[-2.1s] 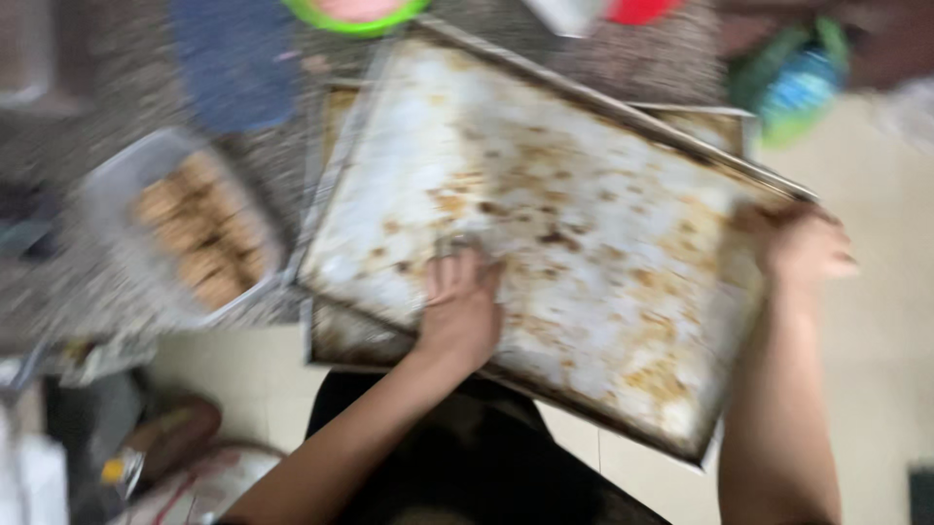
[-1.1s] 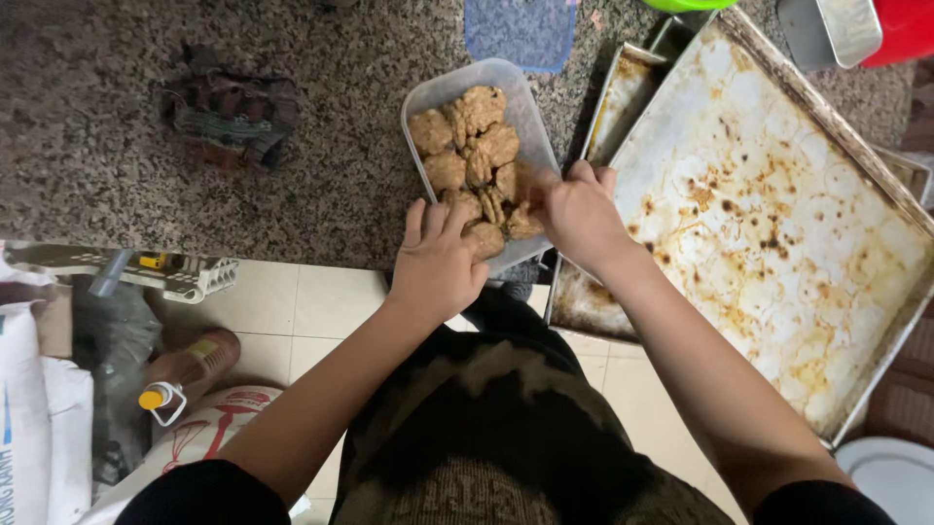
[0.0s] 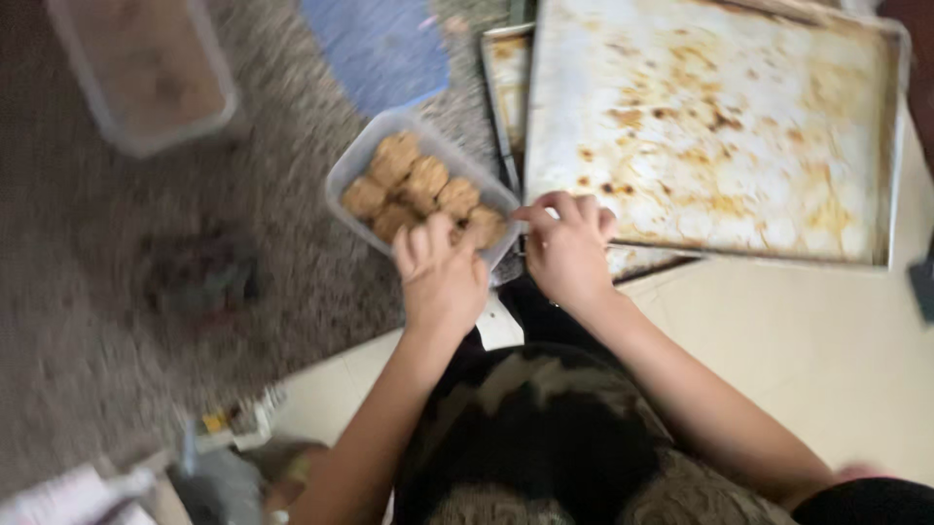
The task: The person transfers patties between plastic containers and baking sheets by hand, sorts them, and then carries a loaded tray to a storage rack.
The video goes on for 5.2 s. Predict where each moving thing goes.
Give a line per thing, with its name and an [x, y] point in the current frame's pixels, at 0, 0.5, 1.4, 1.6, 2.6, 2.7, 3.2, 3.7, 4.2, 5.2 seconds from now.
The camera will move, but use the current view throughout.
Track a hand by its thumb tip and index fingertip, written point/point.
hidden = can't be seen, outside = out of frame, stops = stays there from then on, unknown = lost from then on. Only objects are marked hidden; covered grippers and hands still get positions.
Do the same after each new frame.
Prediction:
baking tray of patties: hidden hidden [842, 424] [842, 424] [842, 424] [842, 424] outside outside [688, 499] [597, 217]
left hand: [481, 260]/[476, 236] [684, 315]/[709, 283] [891, 330]/[902, 348] [890, 328]/[897, 350] outside outside outside outside [699, 491]/[682, 483] [698, 349]/[623, 353]
right hand: [535, 235]/[516, 216] [746, 330]/[748, 313] [771, 441]/[767, 434] [732, 446]/[732, 432] [605, 519]/[598, 523] [591, 523]/outside outside [609, 486]/[575, 505] [758, 379]/[701, 384] [813, 199]/[756, 178]

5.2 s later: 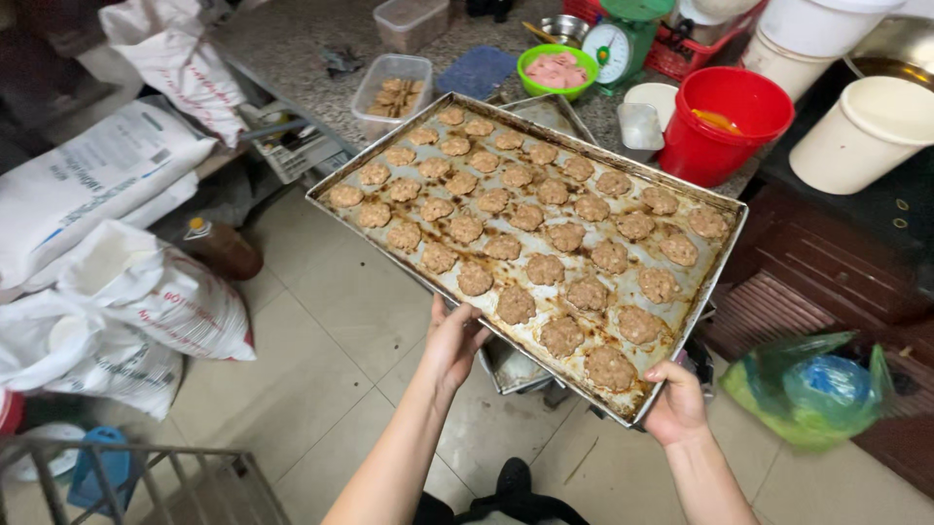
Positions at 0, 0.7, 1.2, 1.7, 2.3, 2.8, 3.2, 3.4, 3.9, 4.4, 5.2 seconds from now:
baking tray of patties: [525, 241] [556, 260] [575, 266] stops
round brown patties: [344, 195] [344, 195] [344, 195] [344, 195] [426, 172] [448, 184] [439, 194] [441, 167] [420, 180] [423, 200] [423, 200]
round brown patties: hidden [477, 186] [477, 186] [477, 186] [477, 186] [477, 186] [477, 186] [477, 186] [477, 186] [477, 186] [494, 203]
left hand: [475, 311]/[449, 278] [507, 325]/[498, 299] [416, 316]/[425, 298] [315, 243]/[329, 231] [359, 187]/[372, 180] [370, 167]/[381, 161] [383, 177]/[392, 174] [383, 178]/[391, 176] [370, 175]/[379, 175] [376, 179]/[385, 179] [392, 189]/[405, 155]
right hand: [648, 374]/[630, 333] [666, 403]/[678, 387] [550, 318]/[552, 309] [423, 214]/[433, 209] [437, 214]/[443, 205] [451, 203]/[469, 197] [432, 196]/[452, 195] [429, 167]/[448, 165] [405, 166]/[418, 163] [422, 145]/[434, 141] [484, 200]/[494, 203]

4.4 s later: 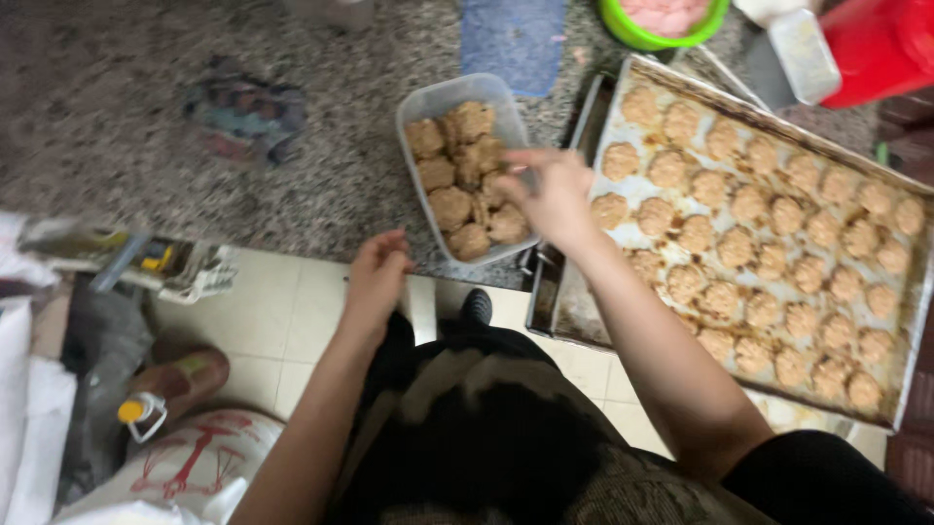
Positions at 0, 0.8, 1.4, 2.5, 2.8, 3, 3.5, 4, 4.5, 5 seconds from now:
clear plastic container of patties: [471, 171] [471, 171] [471, 171] [471, 171] [471, 171] [471, 171] [471, 171] [502, 197] [500, 204] [496, 198]
round brown patties: [609, 210] [648, 227] [638, 181] [454, 186] [455, 183] [451, 183] [458, 189] stops
round brown patties: [639, 105] [639, 105] [639, 105] [639, 105] [639, 105] [639, 105] [639, 105] [663, 126] [704, 155] [682, 149]
left hand: [401, 255]/[403, 237] [410, 237]/[387, 158] [397, 232]/[382, 162] [387, 232]/[373, 159] [387, 227]/[375, 158] [387, 223]/[376, 157] [409, 213]/[377, 158] [449, 212]/[418, 173] [453, 207]/[416, 164] [452, 193]/[420, 153]
right hand: [500, 185]/[509, 160] [647, 240]/[656, 233] [636, 195]/[647, 162] [448, 192]/[453, 163] [452, 180]/[458, 159] [452, 180]/[448, 164] [680, 226]/[692, 216] [654, 131]/[680, 117] [698, 158]/[718, 156] [687, 156]/[713, 131]

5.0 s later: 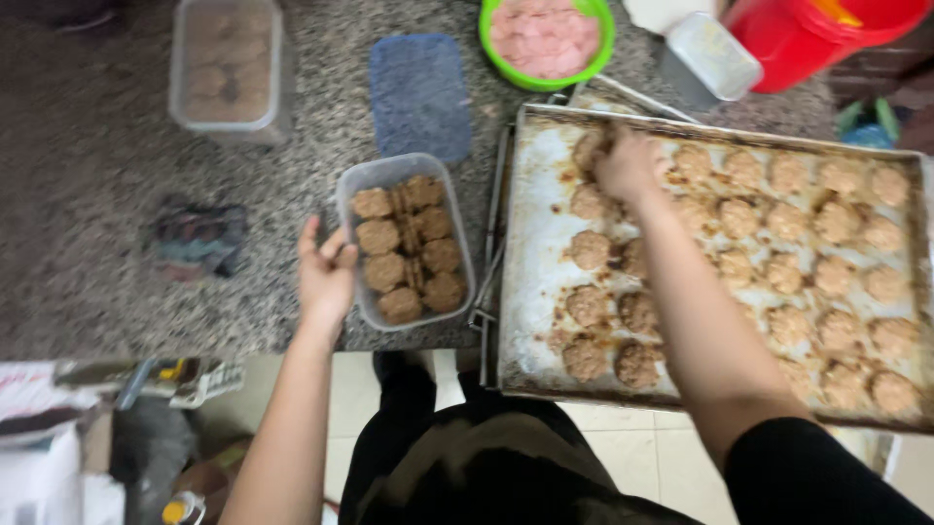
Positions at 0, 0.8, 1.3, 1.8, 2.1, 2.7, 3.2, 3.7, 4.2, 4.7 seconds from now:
clear plastic container of patties: [406, 242] [406, 242] [405, 244] [401, 224] [401, 224] [401, 224] [405, 234] [415, 237] [410, 240] [417, 237]
round brown patties: [591, 150] [368, 194] [360, 204] [372, 194] [372, 194] [372, 194] [372, 194] hidden hidden hidden
round brown patties: [585, 359] [585, 359] [585, 359] [585, 359] [576, 345] [583, 298] [576, 303] [451, 276] [402, 304] [401, 304]
left hand: [351, 248]/[314, 218] [339, 250]/[289, 213] [333, 251]/[288, 216] [411, 248]/[392, 202] [455, 262]/[446, 218] [457, 259]/[445, 221] [374, 251]/[347, 220] [378, 281]/[334, 245] [367, 298]/[329, 265] [395, 306]/[349, 264]
right hand: [594, 156]/[616, 125] [366, 193]/[381, 170] [347, 202]/[355, 185] [602, 276]/[611, 275] [575, 344]/[603, 326] [585, 296]/[601, 287] [570, 315]/[595, 290] [444, 281]/[459, 253] [396, 306]/[408, 291] [399, 309]/[405, 289]

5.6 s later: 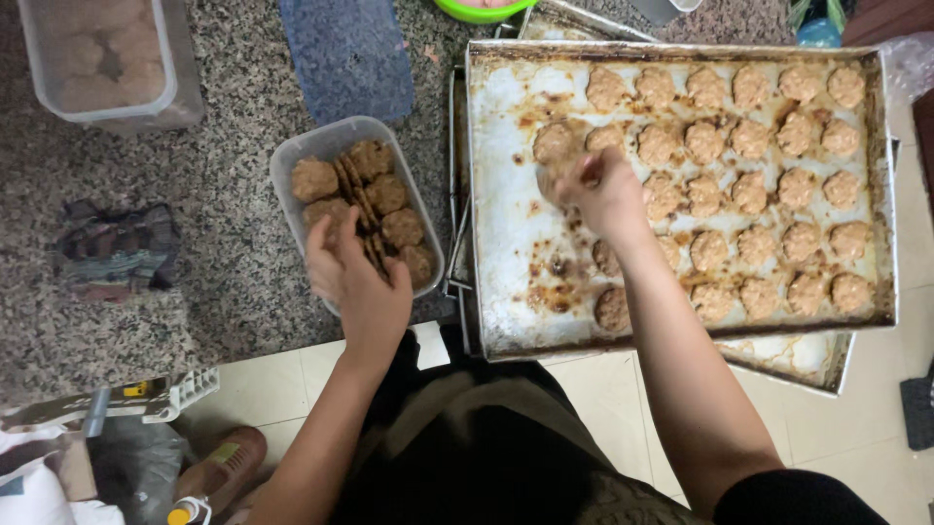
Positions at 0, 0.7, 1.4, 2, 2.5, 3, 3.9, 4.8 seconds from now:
clear plastic container of patties: [358, 214] [350, 220] [332, 225] [340, 219] [354, 213] [371, 194] [361, 211] [314, 232]
round brown patties: [562, 179] [557, 156] [391, 269] [399, 267] [413, 253] [413, 253] [413, 253] hidden
round brown patties: [609, 255] [609, 255] [609, 255] [609, 255] [616, 244] [623, 233] [605, 189] [369, 216]
left hand: [392, 260]/[351, 211] [357, 280]/[304, 238] [338, 299]/[276, 256] [348, 293]/[274, 259] [365, 273]/[299, 239] [444, 257]/[408, 205] [387, 274]/[330, 234] [381, 289]/[346, 266]
right hand: [561, 182]/[584, 163] [550, 169]/[576, 143] [385, 275]/[384, 244] [400, 268]/[394, 257] [562, 218]/[568, 204] [610, 246]/[642, 220] [597, 199]/[624, 178] [393, 232]/[372, 222]

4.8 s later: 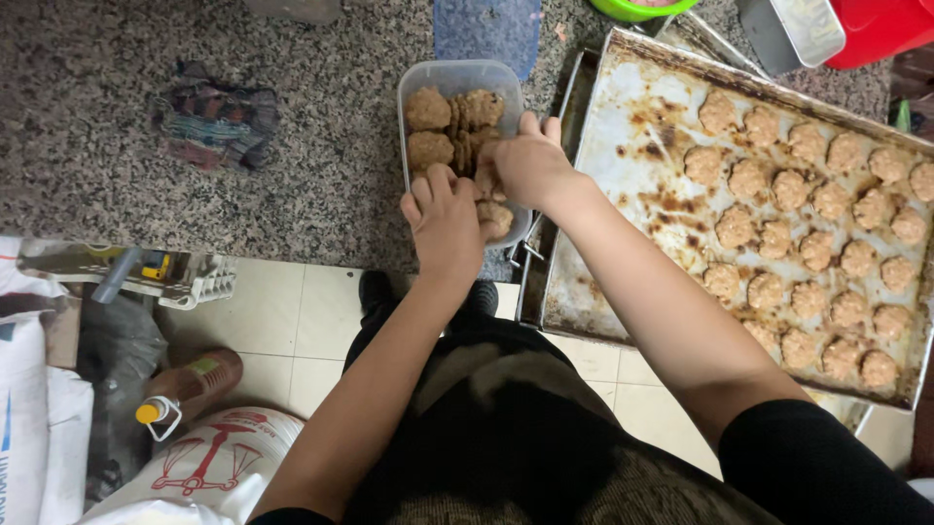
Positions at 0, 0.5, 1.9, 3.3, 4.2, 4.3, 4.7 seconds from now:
clear plastic container of patties: [464, 153] [470, 144] [526, 137] [451, 152] [448, 146] [450, 148] [479, 155]
round brown patties: [700, 308] [700, 308] [718, 304] [478, 149] [479, 140] [477, 142] [504, 139]
left hand: [495, 228]/[473, 197] [507, 219]/[492, 208] [611, 222]/[618, 187] [416, 174]/[393, 128] [428, 174]/[395, 125] [429, 173]/[395, 124] [457, 180]/[448, 131]
right hand: [510, 182]/[490, 170] [515, 174]/[499, 160] [713, 309]/[733, 304] [489, 156]/[492, 133] [500, 139]/[496, 131] [497, 138]/[492, 130] [547, 208]/[553, 196]

